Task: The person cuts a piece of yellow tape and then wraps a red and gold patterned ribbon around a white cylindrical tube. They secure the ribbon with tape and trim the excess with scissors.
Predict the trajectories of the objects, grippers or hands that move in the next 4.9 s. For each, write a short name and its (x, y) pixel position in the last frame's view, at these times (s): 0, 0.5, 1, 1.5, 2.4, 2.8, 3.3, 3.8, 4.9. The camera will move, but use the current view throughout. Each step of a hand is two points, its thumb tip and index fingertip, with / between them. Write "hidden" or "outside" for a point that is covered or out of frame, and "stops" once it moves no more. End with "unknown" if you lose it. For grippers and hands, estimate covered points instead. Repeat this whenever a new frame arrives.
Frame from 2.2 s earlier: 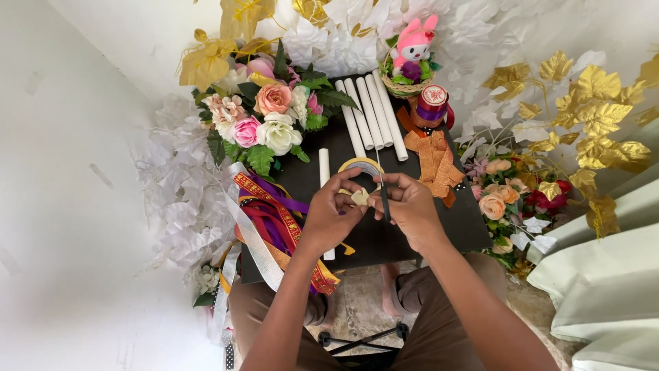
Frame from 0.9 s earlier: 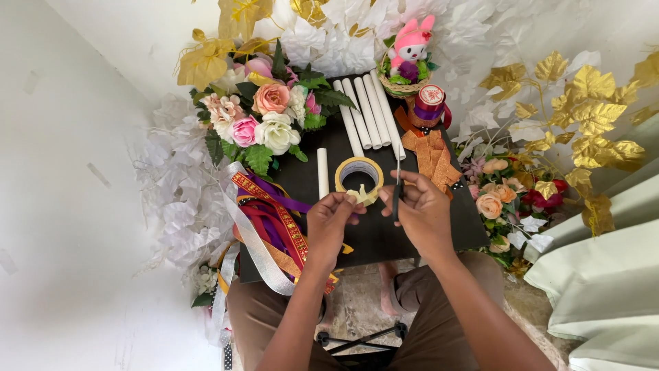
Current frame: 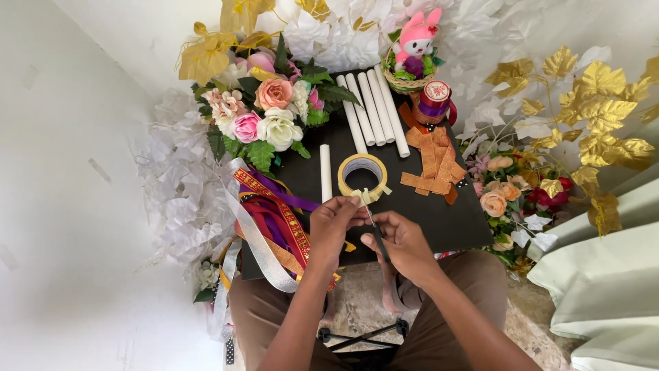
black-handled scissors: (377, 234) (372, 233) (374, 233) (374, 233) (377, 231) (392, 233) (393, 236) (388, 232) (382, 231)
left hand: (358, 199)/(363, 204) (357, 202)/(359, 205) (358, 201)/(360, 205) (360, 205)/(363, 209) (352, 204)/(358, 209) (352, 195)/(355, 204) (355, 198)/(350, 202) (377, 208)/(368, 193) (303, 212)/(294, 193)
right hand: (364, 238)/(365, 224) (359, 236)/(361, 225) (360, 239)/(361, 227) (358, 237)/(360, 228) (364, 239)/(367, 226) (377, 245)/(380, 228) (378, 248)/(380, 230) (393, 248)/(389, 226) (401, 237)/(401, 220)

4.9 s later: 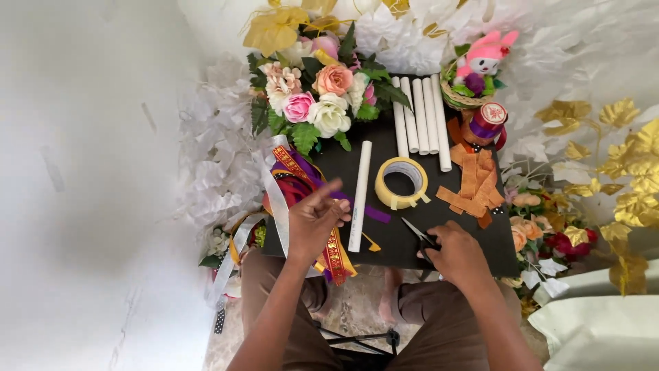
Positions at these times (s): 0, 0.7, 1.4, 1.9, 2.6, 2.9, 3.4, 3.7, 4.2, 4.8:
yellow tape roll: (402, 182) (402, 182) (402, 182) (400, 181) (397, 181) (396, 173) (396, 131) (398, 132) (374, 146) (376, 144)
black-handled scissors: (425, 238) (415, 236) (412, 234) (423, 235) stops
white tube: (360, 196) (360, 196) (360, 196) (360, 196) (360, 196) (360, 196) (365, 180) (358, 191) (343, 220) (358, 207)
left hand: (345, 202)/(339, 181) (289, 226)/(292, 220) (271, 232)/(265, 218) (264, 237)/(260, 225) (256, 231)/(259, 224) (262, 231)/(243, 219) (372, 198)/(360, 180) (366, 187)/(355, 179) (346, 217)/(336, 196) (358, 207)/(328, 182)
right hand: (429, 249)/(431, 233) (420, 247)/(422, 233) (412, 247)/(413, 236) (412, 211)/(410, 189) (411, 209)/(406, 196) (403, 196)/(401, 192) (399, 154)/(400, 145) (402, 153)/(403, 144) (378, 163)/(375, 156) (400, 239)/(393, 219)

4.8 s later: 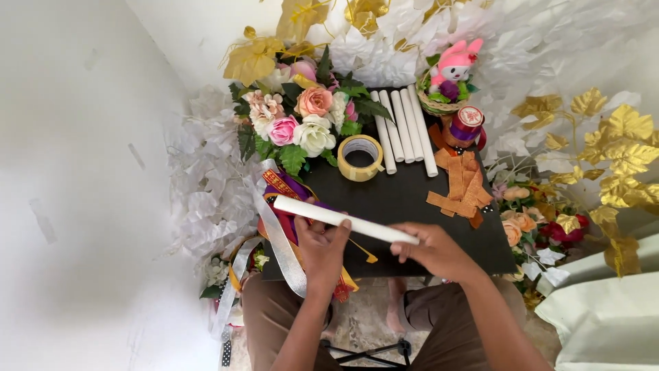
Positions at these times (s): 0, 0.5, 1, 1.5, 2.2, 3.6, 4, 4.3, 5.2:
white tube: (347, 222) (406, 216) (413, 214) (410, 230) (387, 233) (469, 216) (470, 206) (460, 197) (415, 229)
red and gold patterned ribbon: (282, 187) (282, 187) (282, 187) (305, 231) (359, 245) (321, 197) (332, 211) (337, 215) (323, 226)
left hand: (347, 222)/(315, 201) (372, 259)/(367, 244) (403, 278)/(397, 293) (316, 219)/(305, 221) (359, 206)/(359, 210) (212, 183)/(221, 175) (218, 212)/(226, 206) (226, 210)/(190, 201) (365, 191)/(375, 186)
right hand: (392, 249)/(383, 229) (415, 207)/(402, 197) (438, 196)/(406, 228) (404, 208)/(392, 215) (360, 230)/(365, 225) (440, 213)/(442, 212) (440, 203)/(442, 204) (427, 202)/(430, 199) (404, 228)/(398, 218)

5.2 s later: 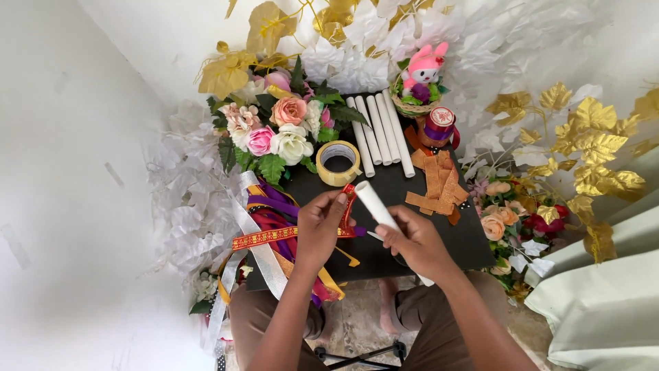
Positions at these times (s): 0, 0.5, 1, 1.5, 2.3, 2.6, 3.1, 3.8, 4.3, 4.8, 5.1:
white tube: (392, 231) (388, 225) (374, 269) (365, 258) (351, 251) (350, 254) (350, 253) (313, 266) (324, 269) (321, 269) (324, 265)
red and gold patterned ribbon: (287, 233) (287, 233) (290, 232) (289, 234) (292, 232) (295, 231) (298, 236) (342, 231) (347, 233) (346, 233) (350, 229)
left hand: (342, 196)/(352, 191) (359, 213)/(357, 193) (338, 211)/(361, 215) (325, 204)/(360, 186) (342, 213)/(349, 205) (358, 214)/(364, 208) (351, 212)/(362, 207) (310, 223)/(324, 231) (326, 228)/(334, 226) (324, 227)/(332, 226) (327, 217)/(337, 221)
right hand: (382, 230)/(376, 221) (372, 226)/(373, 214) (360, 238)/(361, 197) (349, 226)/(341, 221) (349, 236)/(367, 199) (366, 216)/(365, 196) (365, 217)/(364, 215) (402, 204)/(400, 200) (362, 172)/(364, 181) (373, 177)/(374, 185) (385, 196)/(382, 194)

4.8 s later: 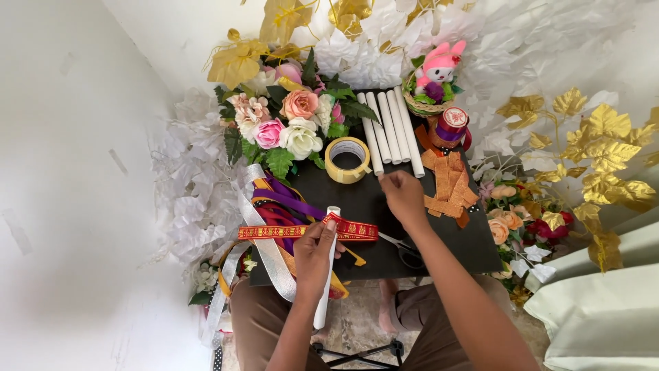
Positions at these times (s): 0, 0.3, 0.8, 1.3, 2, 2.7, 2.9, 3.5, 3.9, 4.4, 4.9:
black-handled scissors: (403, 248) (403, 248) (403, 248) (403, 248) (403, 245) (352, 196) (349, 193) (348, 187) (347, 187) (341, 194) (346, 204)
white tube: (326, 267) (330, 262) (333, 263) (328, 260) (318, 258) (320, 259) (320, 259) (320, 260) (319, 259) (319, 256) (322, 247)
left hand: (331, 224)/(339, 223) (335, 214)/(344, 219) (336, 210)/(346, 225) (328, 205)/(336, 223) (316, 200)/(326, 216) (316, 202)/(326, 219) (316, 202)/(327, 219) (317, 202)/(327, 218) (317, 202)/(327, 219) (316, 200)/(325, 215) (314, 195)/(330, 199)
right hand: (383, 175)/(383, 183) (394, 195)/(391, 193) (373, 162)/(363, 161) (343, 181)/(348, 173) (408, 255)/(406, 235) (345, 194)/(344, 207) (338, 187)/(339, 199) (337, 184)/(337, 195) (335, 183)/(335, 193) (331, 199)/(336, 196) (350, 218)/(344, 200)

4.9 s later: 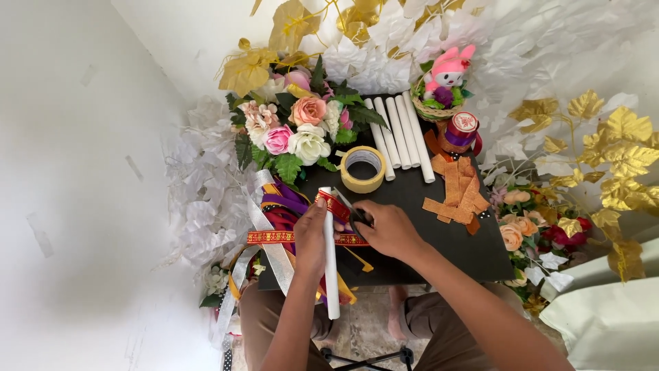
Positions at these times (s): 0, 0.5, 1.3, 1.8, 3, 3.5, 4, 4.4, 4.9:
black-handled scissors: (353, 210) (370, 182) (360, 212) (370, 171) stops
white tube: (329, 253) (330, 255) (333, 249) (335, 254) (349, 265) (363, 240) stops
red and gold patterned ribbon: (350, 239) (356, 237) (353, 238) (356, 237) (308, 237) (318, 238) stops
left hand: (322, 201)/(338, 205) (322, 202)/(337, 201) (322, 200)/(340, 197) (324, 199)/(346, 195) (351, 218)/(366, 214) (379, 233)/(381, 225) stops
right hand: (358, 224)/(352, 206) (371, 201)/(373, 183) (365, 222)/(359, 207) (373, 180)/(373, 168) (368, 209)/(369, 207) (384, 223)/(389, 226) (386, 221)/(392, 227) (387, 224)/(394, 227) (385, 227)/(373, 202)

